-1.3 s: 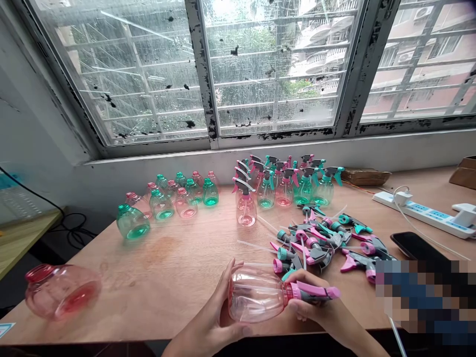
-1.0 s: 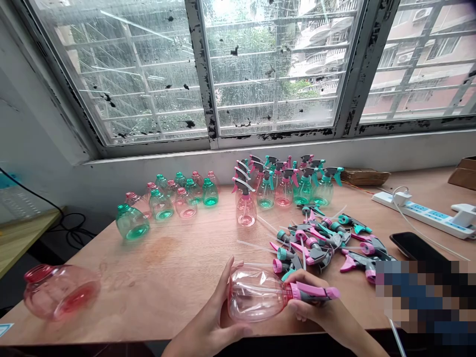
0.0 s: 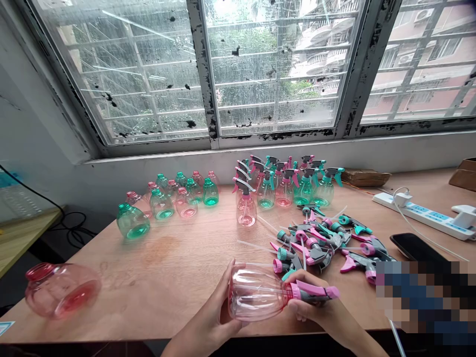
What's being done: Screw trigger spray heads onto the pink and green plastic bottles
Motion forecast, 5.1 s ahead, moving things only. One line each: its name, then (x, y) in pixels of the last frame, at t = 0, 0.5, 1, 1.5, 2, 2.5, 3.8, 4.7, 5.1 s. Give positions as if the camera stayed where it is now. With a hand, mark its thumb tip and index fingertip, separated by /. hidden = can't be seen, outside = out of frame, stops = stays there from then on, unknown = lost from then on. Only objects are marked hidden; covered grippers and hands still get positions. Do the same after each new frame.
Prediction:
left hand: (245, 319)/(232, 260) (248, 330)/(233, 260) (247, 326)/(234, 260) (245, 321)/(233, 259) (246, 321)/(234, 261) (248, 322)/(234, 260) (247, 325)/(232, 259) (247, 326)/(234, 261) (246, 321)/(231, 259)

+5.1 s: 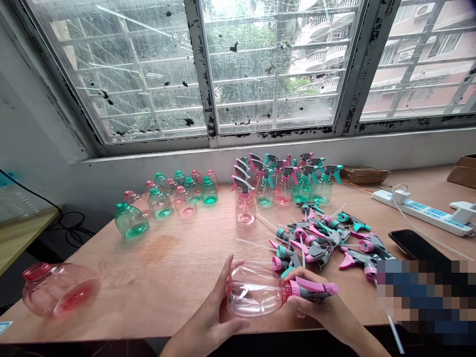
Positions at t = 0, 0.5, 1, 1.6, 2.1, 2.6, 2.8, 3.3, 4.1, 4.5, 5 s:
left hand: (246, 319)/(230, 257) (245, 317)/(230, 257) (242, 311)/(231, 257) (247, 323)/(234, 258) (247, 322)/(233, 257) (247, 324)/(230, 258) (246, 321)/(232, 258) (246, 323)/(231, 258) (248, 332)/(232, 258) (246, 323)/(234, 260) (246, 321)/(230, 257)

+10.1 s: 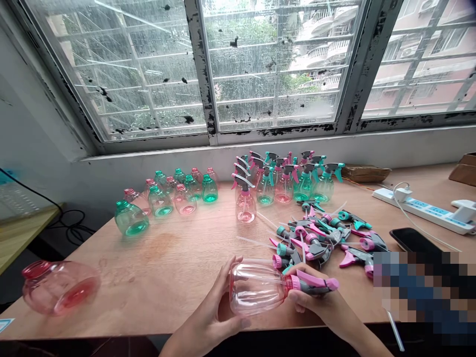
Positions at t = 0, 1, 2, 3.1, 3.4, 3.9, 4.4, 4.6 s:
left hand: (245, 318)/(233, 257) (245, 319)/(230, 255) (244, 316)/(231, 256) (246, 318)/(232, 256) (247, 320)/(233, 256) (248, 327)/(234, 256) (246, 321)/(231, 256) (246, 322)/(233, 257)

